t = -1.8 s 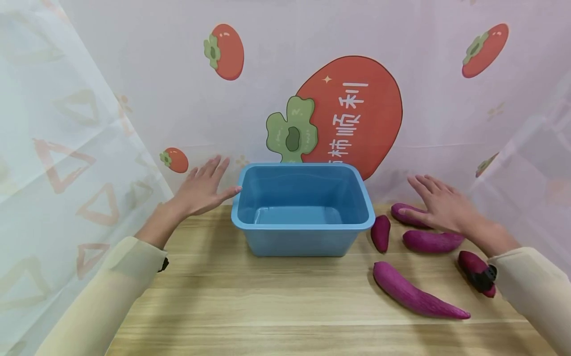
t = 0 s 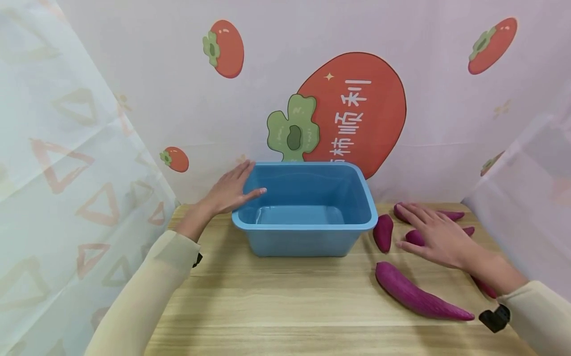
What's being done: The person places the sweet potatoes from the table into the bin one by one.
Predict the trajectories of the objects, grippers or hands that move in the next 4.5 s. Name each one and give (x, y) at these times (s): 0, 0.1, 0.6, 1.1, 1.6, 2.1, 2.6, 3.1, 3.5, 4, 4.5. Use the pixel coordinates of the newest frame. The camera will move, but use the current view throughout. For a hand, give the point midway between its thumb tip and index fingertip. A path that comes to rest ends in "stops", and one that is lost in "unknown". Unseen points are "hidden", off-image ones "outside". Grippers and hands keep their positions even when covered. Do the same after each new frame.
long purple sweet potato: (418, 297) (418, 297) (418, 297) (418, 297) (418, 297) (418, 297) (418, 297) (418, 297) (410, 291) (410, 289) (410, 283)
right hand: (400, 228) (398, 230) (394, 242) (392, 253) (390, 264) (389, 274) (388, 280) (387, 283) (387, 282) (390, 278) (391, 271)

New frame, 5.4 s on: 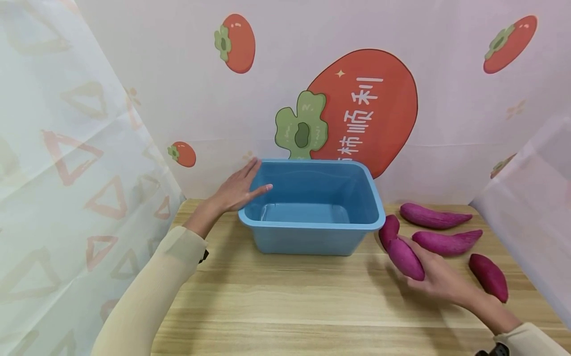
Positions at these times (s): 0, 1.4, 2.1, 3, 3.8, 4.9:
long purple sweet potato: (421, 271) (432, 229) (432, 213) (421, 192) (403, 183) (371, 181)
right hand: (404, 260) (413, 222) (414, 207) (400, 186) (383, 181) (352, 179)

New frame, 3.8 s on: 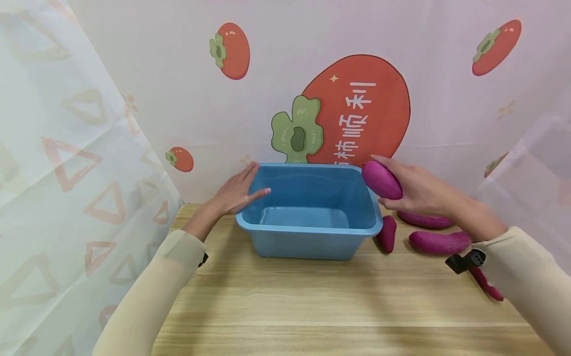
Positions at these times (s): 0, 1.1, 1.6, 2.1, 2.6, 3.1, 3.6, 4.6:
long purple sweet potato: (396, 187) (364, 185) (351, 182) (341, 178) (330, 178) (320, 182) (321, 193) (310, 224)
right hand: (377, 184) (346, 182) (334, 180) (324, 176) (312, 177) (303, 179) (301, 179) (319, 172)

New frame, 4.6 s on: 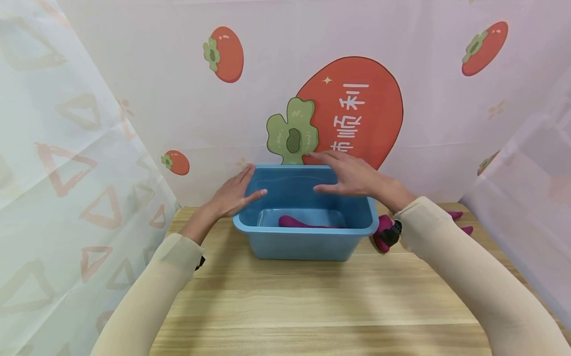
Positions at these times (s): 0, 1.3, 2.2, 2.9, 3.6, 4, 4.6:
right hand: (314, 173) (340, 168) (360, 174) (376, 176) (385, 183) (386, 187) (385, 199)

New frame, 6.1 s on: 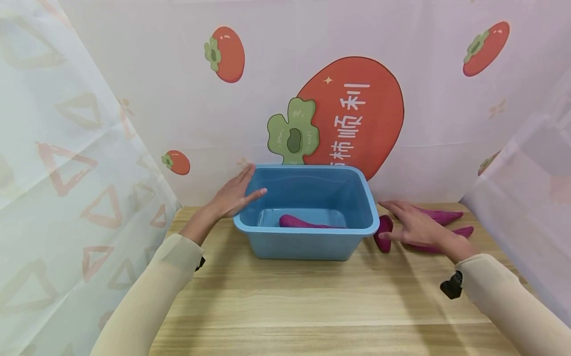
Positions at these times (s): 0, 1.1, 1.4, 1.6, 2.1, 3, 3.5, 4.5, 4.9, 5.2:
short dark purple sweet potato: (383, 233) (383, 233) (383, 233) (383, 233) (382, 233) (382, 234) (382, 234) (384, 232) (386, 226) (389, 223)

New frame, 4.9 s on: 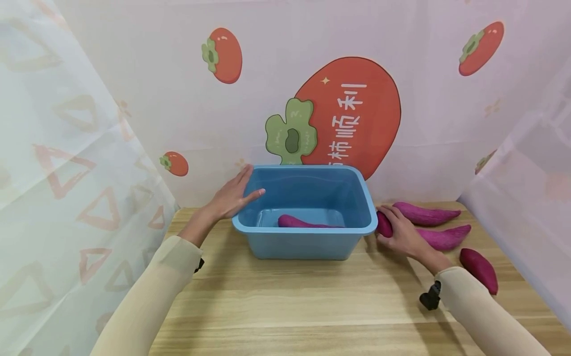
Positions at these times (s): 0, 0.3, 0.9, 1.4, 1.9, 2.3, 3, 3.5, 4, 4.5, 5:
short dark purple sweet potato: (385, 225) (387, 222) (393, 212) (398, 200) (397, 187) (393, 182) (388, 177) (381, 173) (372, 171) (364, 170) (353, 171)
right hand: (380, 222) (383, 219) (387, 210) (392, 197) (391, 183) (387, 179) (381, 175) (373, 173) (364, 172) (356, 171) (345, 172)

